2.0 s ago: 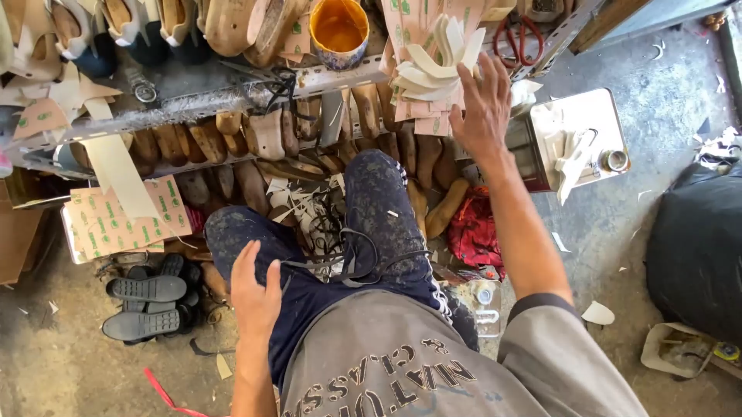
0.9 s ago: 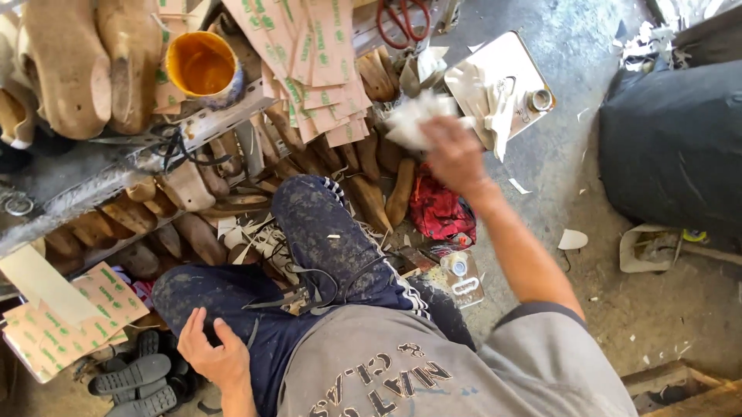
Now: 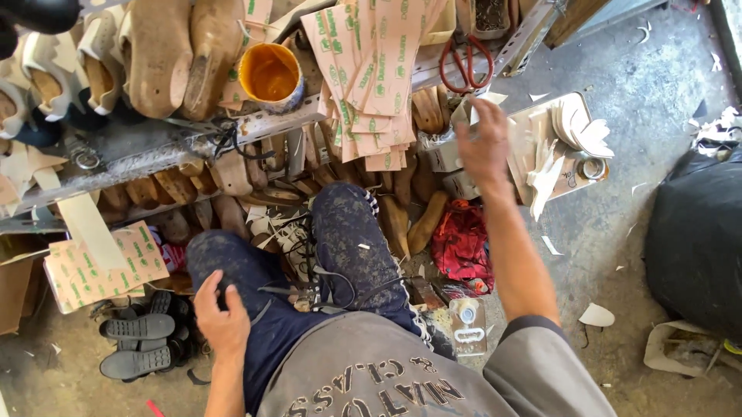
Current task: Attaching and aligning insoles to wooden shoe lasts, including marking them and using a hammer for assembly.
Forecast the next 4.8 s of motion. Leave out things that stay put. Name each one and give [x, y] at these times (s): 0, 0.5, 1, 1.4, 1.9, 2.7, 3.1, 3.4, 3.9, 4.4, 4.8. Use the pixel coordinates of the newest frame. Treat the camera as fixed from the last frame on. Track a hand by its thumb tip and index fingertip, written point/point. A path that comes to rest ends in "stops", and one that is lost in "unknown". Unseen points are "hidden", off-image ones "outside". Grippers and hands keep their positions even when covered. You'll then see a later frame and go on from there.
pink insole sheet with green print: hidden [379, 67] [323, 86] [153, 287] [156, 328] [139, 352] [117, 358] [101, 357] [120, 352] [147, 334] [155, 341]
brown wooden shoe last: [212, 58] [212, 58] [212, 58] [212, 58] [212, 58] [212, 58] [196, 53] [204, 50] [209, 49] [249, 270] [269, 302]
wooden shoe last with attached insole: [159, 58] [159, 58] [159, 58] [159, 58] [172, 72] [101, 85] [74, 111] stops
left hand: [228, 289]/[219, 273] [227, 295]/[220, 282] [221, 298]/[206, 281] [162, 281]/[158, 251] [156, 323]/[164, 292] [108, 368]/[146, 312] [82, 378]/[121, 318] [72, 380]/[89, 316] [82, 365]/[114, 306] [104, 347]/[120, 297] [101, 362]/[132, 294]
right hand: [458, 121]/[468, 95] [369, 111]/[403, 69] [343, 175]/[364, 126] [209, 249]/[201, 227] [173, 96]/[201, 57] [114, 87]/[130, 86] [169, 93]/[201, 65] [176, 91]/[233, 56] [190, 70]/[202, 76] [265, 310]/[242, 276] [279, 347]/[283, 304]

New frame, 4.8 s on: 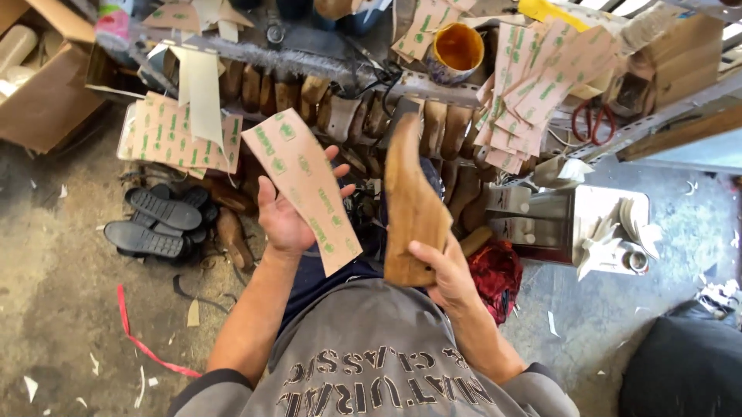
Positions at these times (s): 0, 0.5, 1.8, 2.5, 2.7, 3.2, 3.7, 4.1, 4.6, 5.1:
pink insole sheet with green print: [303, 189] [318, 192] [299, 196] [295, 165] [284, 163] [303, 172] [314, 177] [308, 178] [342, 196] [342, 191]
brown wooden shoe last: [412, 206] [353, 203] [312, 185] [333, 205] [347, 209] [337, 189] [340, 190] [339, 191] [363, 205] [363, 201]
left hand: [261, 179]/[307, 141] [357, 223]/[378, 161] [286, 158]/[333, 145] [316, 210]/[350, 150] [331, 215]/[361, 152] [331, 176]/[353, 144] [332, 171]/[352, 147] [327, 170]/[360, 152] [361, 174]/[387, 168] [366, 172]/[388, 162]
right hand: [406, 245]/[414, 216] [366, 265]/[397, 211] [403, 238]/[395, 205] [386, 304]/[389, 240] [404, 307]/[405, 243] [386, 273]/[391, 220] [381, 265]/[387, 218] [374, 281]/[387, 224] [380, 301]/[397, 239] [380, 302]/[396, 237]

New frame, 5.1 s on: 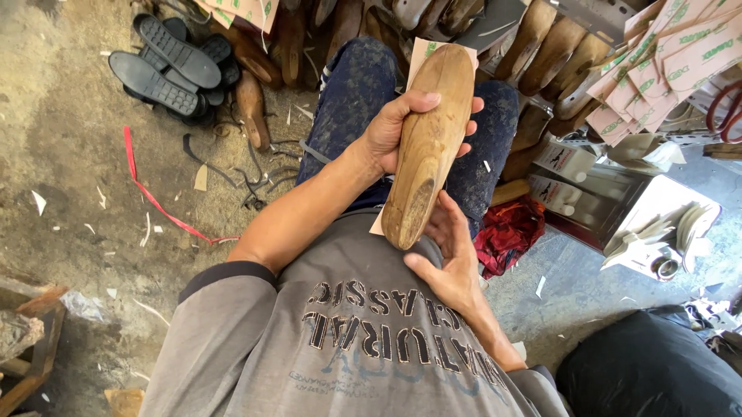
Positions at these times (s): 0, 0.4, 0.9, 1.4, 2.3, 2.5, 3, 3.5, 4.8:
pink insole sheet with green print: [415, 130] [469, 139] [479, 179] [437, 229] [404, 218] stops
brown wooden shoe last: [430, 144] [441, 175] [462, 165] [542, 186] [602, 205] [585, 165] [516, 161] [518, 156] [524, 157]
wooden shoe last with attached insole: hidden hidden outside outside outside [567, 123] [476, 158] [478, 150] [469, 127]
left hand: [440, 101]/[470, 93] [455, 96]/[463, 104] [461, 148]/[461, 154] [430, 194]/[450, 136] outside [522, 141]/[523, 111] [460, 153]/[454, 126] [460, 154]/[454, 122] [432, 156]/[446, 105]
right hand: [406, 257]/[446, 190] [448, 212]/[456, 184] [440, 219]/[496, 167] [523, 218]/[538, 192] [592, 237]/[579, 186] [573, 199]/[577, 164] [508, 185]/[511, 162] [503, 188]/[511, 164] [496, 212]/[511, 171]

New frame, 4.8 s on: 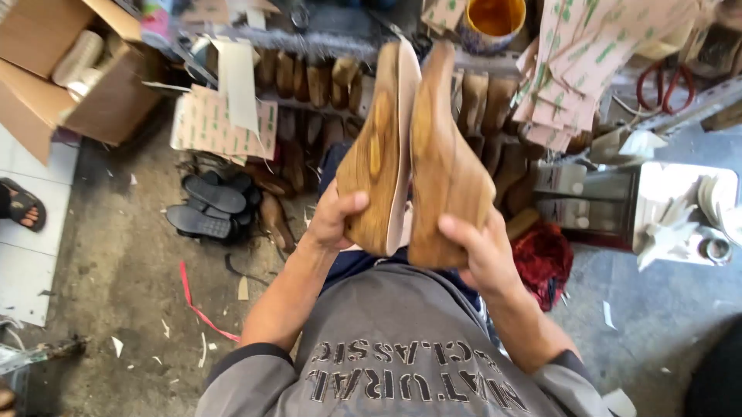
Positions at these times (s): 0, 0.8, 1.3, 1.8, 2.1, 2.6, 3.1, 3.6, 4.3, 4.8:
brown wooden shoe last: [445, 171] [431, 159] [435, 156] [436, 155] [435, 154] [433, 156] [437, 182] [436, 214] [440, 225] [414, 160]
wooden shoe last with attached insole: [378, 160] [371, 158] [372, 154] [372, 153] [374, 154] [368, 153] [366, 165] [351, 185] [344, 190] [359, 183]
left hand: [374, 192]/[380, 156] [375, 174]/[371, 156] [379, 177]/[374, 155] [378, 181]/[372, 156] [380, 182]/[375, 158] [379, 191]/[373, 152] [368, 216]/[369, 142] [332, 228]/[351, 161] [318, 231]/[341, 169] [359, 206]/[359, 178]
right hand: [439, 220]/[446, 187] [422, 185]/[434, 170] [423, 190]/[437, 171] [425, 194]/[439, 173] [425, 195]/[438, 177] [420, 205]/[438, 184] [423, 230]/[442, 206] [431, 260]/[438, 205] [442, 272]/[447, 205] [417, 232]/[452, 160]

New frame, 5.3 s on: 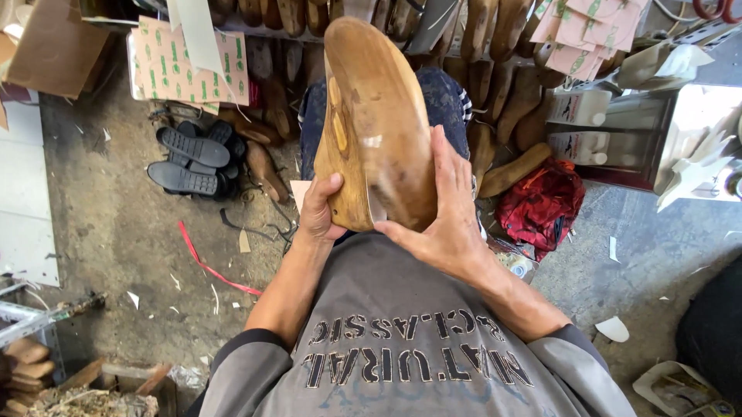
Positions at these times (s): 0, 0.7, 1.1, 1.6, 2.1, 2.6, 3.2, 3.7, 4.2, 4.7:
brown wooden shoe last: [383, 122] [411, 143] [425, 141] [441, 130] [428, 134] [418, 142] [407, 141] [403, 134] stops
wooden shoe last with attached insole: [340, 156] [361, 162] [366, 149] [367, 152] [360, 156] [357, 154] [353, 152] [352, 145] stops
left hand: [341, 176]/[340, 146] [356, 176]/[375, 163] [357, 178]/[365, 151] [365, 190]/[352, 148] [365, 184]/[348, 148] [373, 175]/[354, 147] [370, 179]/[349, 156] [372, 174]/[348, 147] stops
right hand: [380, 226]/[439, 131] [431, 203]/[442, 147] [441, 199]/[454, 143] [459, 179]/[455, 139] [448, 172]/[438, 142] [439, 171]/[426, 148] [434, 170]/[418, 145] [431, 164]/[416, 135] stops

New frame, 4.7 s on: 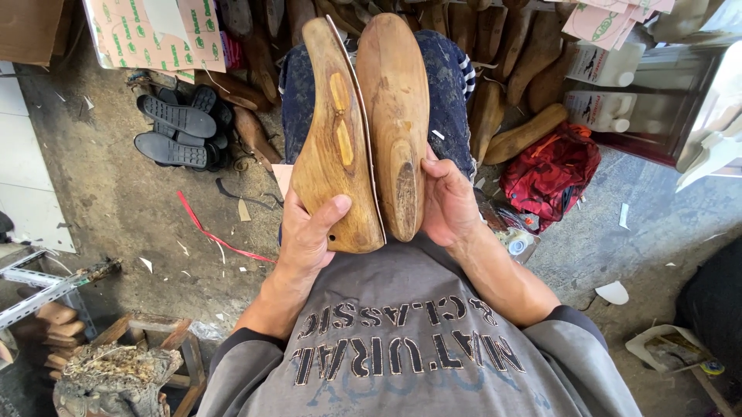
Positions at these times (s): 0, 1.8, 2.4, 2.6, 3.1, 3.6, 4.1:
brown wooden shoe last: [393, 125] [486, 179] [390, 167] [331, 150] [321, 127] [431, 120] [455, 125]
wooden shoe last with attached insole: [335, 146] outside stops
left hand: [349, 195]/[324, 151] outside [379, 214]/[361, 200] [321, 183]/[312, 182] [315, 140]/[280, 120] [318, 39]/[321, 36] [379, 10]/[370, 25]
right hand: [424, 161]/[406, 123] [506, 236]/[511, 161] [420, 233]/[409, 131] [355, 198]/[348, 127] [369, 174]/[350, 101] [441, 166]/[455, 109] [455, 164]/[485, 111]

